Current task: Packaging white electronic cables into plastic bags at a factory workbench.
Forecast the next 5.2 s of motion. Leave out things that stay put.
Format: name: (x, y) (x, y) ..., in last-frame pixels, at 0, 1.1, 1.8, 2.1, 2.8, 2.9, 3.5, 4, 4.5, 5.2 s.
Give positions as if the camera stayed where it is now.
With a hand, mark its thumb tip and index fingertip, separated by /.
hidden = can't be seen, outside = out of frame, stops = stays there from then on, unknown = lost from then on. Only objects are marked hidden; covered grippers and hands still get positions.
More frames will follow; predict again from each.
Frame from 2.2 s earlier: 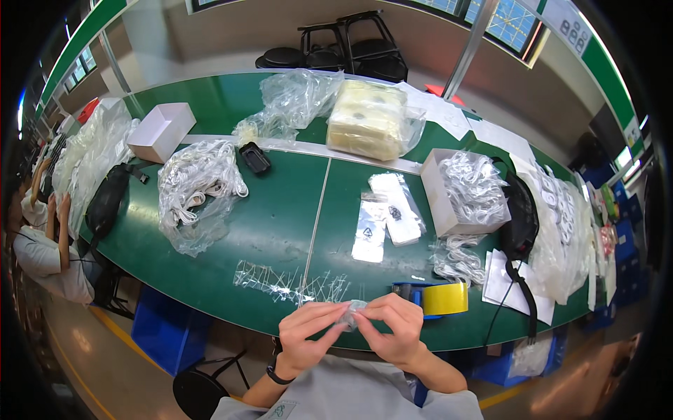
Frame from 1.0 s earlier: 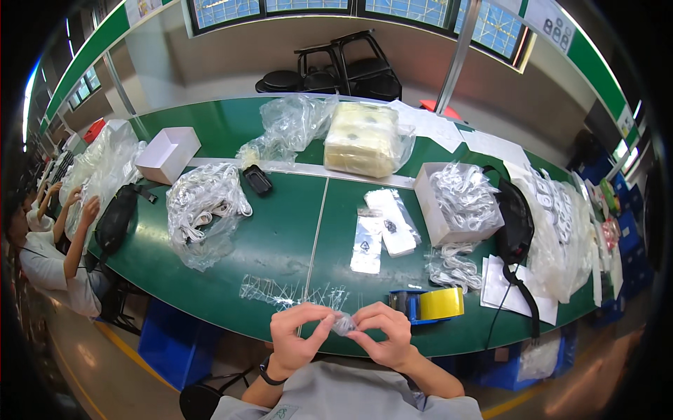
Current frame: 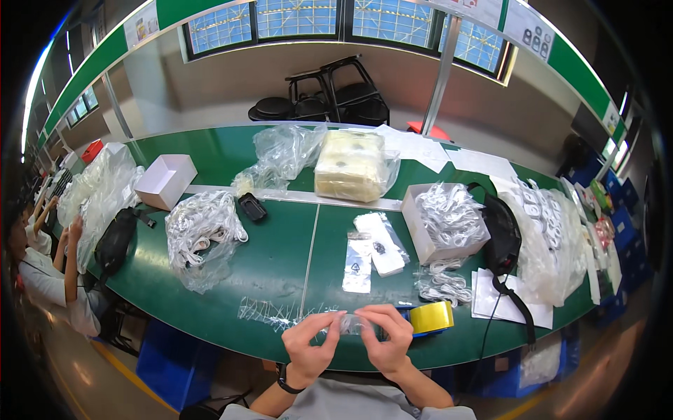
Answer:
bagged white cable: (350, 324) (337, 320) (348, 322) (350, 324) (352, 327) (352, 329) (352, 352) (342, 337) (351, 348) (368, 350)
left hand: (335, 318)/(339, 312) (323, 311)/(326, 313) (329, 319)/(331, 315) (333, 320)/(335, 319) (336, 320)/(338, 315) (336, 321)/(339, 316) (329, 360)/(344, 364) (316, 347)/(324, 342) (349, 335)/(353, 328) (358, 330)/(363, 325)
right hand: (357, 323)/(359, 311) (359, 323)/(363, 316) (363, 315)/(363, 313) (368, 313)/(369, 309) (365, 318)/(363, 314) (365, 321)/(363, 316) (372, 348)/(366, 350) (360, 343)/(356, 337) (367, 341)/(368, 333) (383, 324)/(383, 324)

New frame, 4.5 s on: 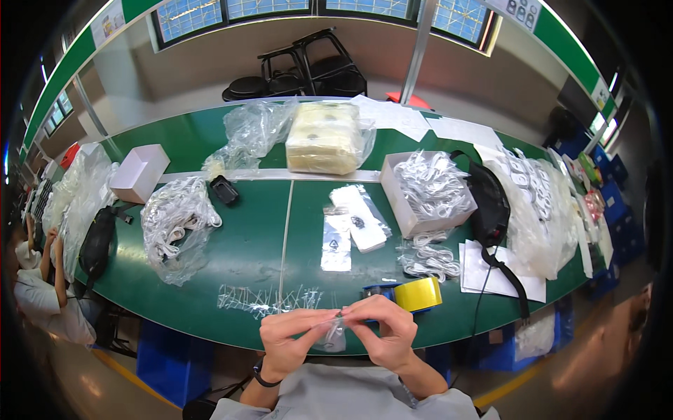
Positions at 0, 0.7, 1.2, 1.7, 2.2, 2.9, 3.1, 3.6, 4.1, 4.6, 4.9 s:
bagged white cable: (331, 335) (351, 335) (349, 313) hidden hidden hidden hidden hidden hidden hidden hidden
bagged white cable: hidden hidden hidden hidden (416, 259) (336, 272) (331, 297) (321, 310) (315, 304) (321, 316) (332, 322)
left hand: (328, 320)/(331, 314) (339, 314)/(344, 308) (333, 306)/(336, 302) (303, 303)/(302, 283) (303, 307)/(305, 293) (335, 291)/(320, 256) (332, 299)/(323, 271) (311, 291)/(318, 280) (313, 292)/(311, 283) (321, 311)/(319, 305) (326, 317)/(326, 312)
right hand: (348, 326)/(347, 318) (365, 306)/(365, 306) (347, 326)/(349, 298) (436, 210)/(432, 200) (413, 250)/(414, 246) (351, 263)/(359, 262) (335, 277)/(353, 281) (329, 278)/(341, 277) (318, 292)/(310, 278) (329, 308)/(326, 300) (336, 305)/(336, 303)

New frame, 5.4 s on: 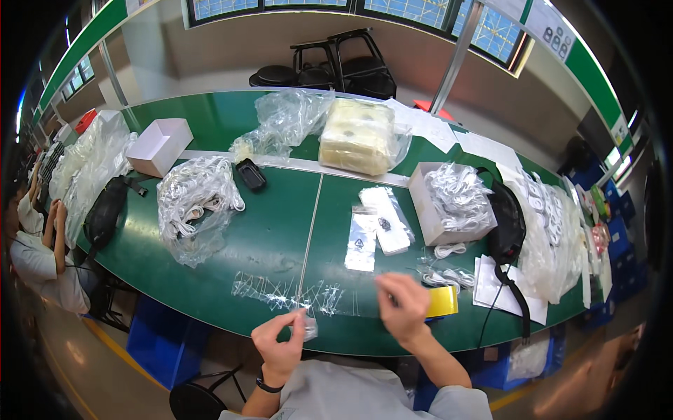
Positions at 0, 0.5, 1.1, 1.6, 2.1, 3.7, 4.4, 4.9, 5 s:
bagged white cable: (307, 327) (297, 330) (328, 326) (340, 313) (342, 311) (355, 318) (350, 321) (353, 325) (355, 327)
left hand: (300, 315)/(302, 313) (287, 317)/(288, 312) (317, 314)/(318, 308) (327, 308)/(327, 304) (329, 307)/(329, 305) (337, 311)/(338, 308) (332, 308)/(328, 306) (334, 314)/(336, 305) (333, 319)/(336, 313)
right hand: (385, 282)/(382, 276) (344, 324)/(343, 310) (337, 343)/(337, 310) (340, 323)/(351, 310) (343, 315)/(350, 301) (370, 299)/(367, 299) (363, 306)/(364, 303) (372, 311)/(368, 307) (375, 315)/(369, 309)

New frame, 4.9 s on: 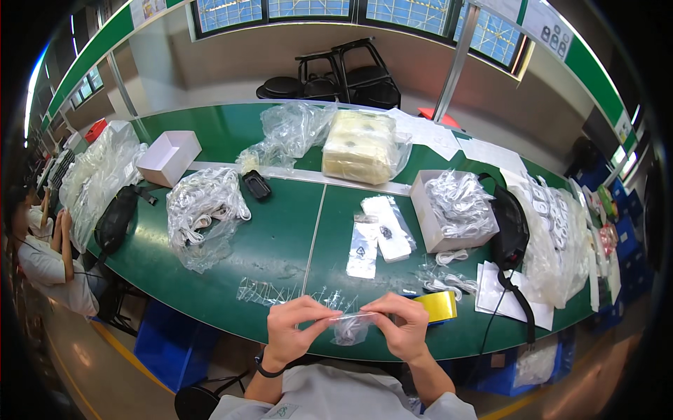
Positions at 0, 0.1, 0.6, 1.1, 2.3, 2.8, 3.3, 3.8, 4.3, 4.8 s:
bagged white cable: (350, 329) (352, 331) (348, 346) (350, 344) (360, 333) (480, 147) hidden hidden hidden hidden
bagged white cable: hidden hidden hidden hidden (466, 282) (466, 282) (466, 282) (466, 258) (375, 313) (387, 316)
left hand: (332, 318)/(334, 309) (331, 323)/(334, 316) (320, 342)/(334, 341) (317, 343)/(332, 345) (355, 320)/(360, 309) (331, 296)/(357, 278) (298, 300)/(316, 297) (317, 299)/(327, 298) (373, 283)/(374, 264) (367, 283)/(374, 277)
right hand: (369, 315)/(365, 311) (372, 319)/(365, 313) (378, 345)/(365, 344) (381, 345)/(368, 341) (372, 318)/(373, 314) (461, 166)/(463, 167) (448, 252)/(452, 252) (463, 257)/(466, 255) (384, 286)/(398, 290) (394, 276)/(401, 276)

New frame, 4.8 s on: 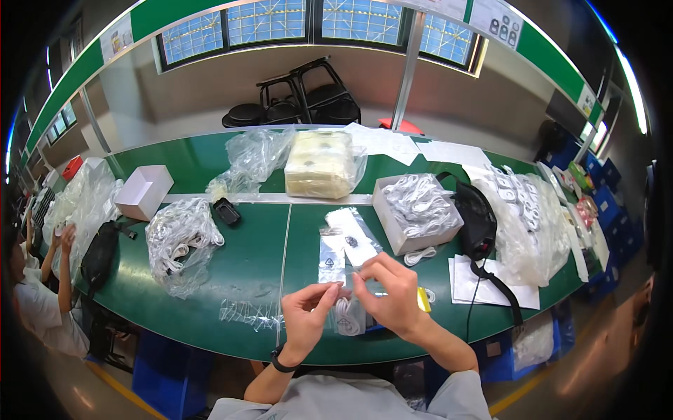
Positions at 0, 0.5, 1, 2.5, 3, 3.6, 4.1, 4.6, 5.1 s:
bagged white cable: (349, 314) (338, 313) (339, 316) (265, 347) (268, 348) (278, 335) (293, 324) (308, 322) (318, 327)
left hand: (334, 289)/(340, 283) (334, 293)/(335, 284) (333, 314)/(336, 305) (257, 333)/(258, 334) (262, 334)/(262, 334) (271, 325)/(271, 326) (284, 320)/(283, 319) (302, 325)/(301, 318) (306, 324)/(309, 317)
right hand: (357, 279)/(363, 278) (344, 290)/(340, 279) (349, 307)/(343, 300) (320, 322)/(318, 317) (322, 347)/(320, 325) (372, 289)/(356, 272) (302, 337)/(303, 319) (320, 324)/(325, 320) (334, 324)/(337, 319)

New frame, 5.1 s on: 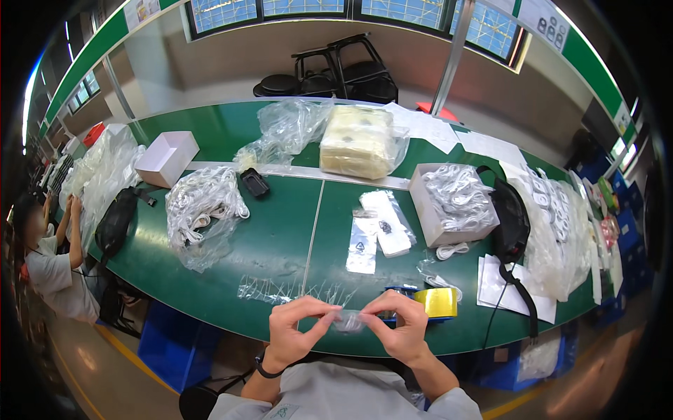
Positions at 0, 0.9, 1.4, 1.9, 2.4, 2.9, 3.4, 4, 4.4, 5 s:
bagged white cable: (348, 321) (357, 343) (355, 329) (373, 332) (478, 200) hidden hidden hidden hidden hidden
bagged white cable: (452, 250) (452, 250) (452, 250) (452, 250) (452, 250) (442, 252) (417, 268) (340, 297) (359, 301) (348, 302)
left hand: (332, 314)/(336, 306) (328, 345)/(338, 343) (357, 332)/(355, 320) (372, 324)/(375, 317) (324, 290)/(334, 287) (305, 294)/(313, 294) (337, 293)/(343, 279) (343, 286)/(351, 281) (344, 288)/(348, 279) (341, 293)/(341, 280)
right hand: (361, 316)/(365, 312) (379, 340)/(373, 334) (369, 330)/(373, 317) (389, 324)/(389, 316) (477, 209)/(477, 206) (451, 260)/(449, 252) (425, 271)/(417, 261) (369, 313)/(366, 277) (362, 283)/(361, 275) (354, 292)/(349, 280)

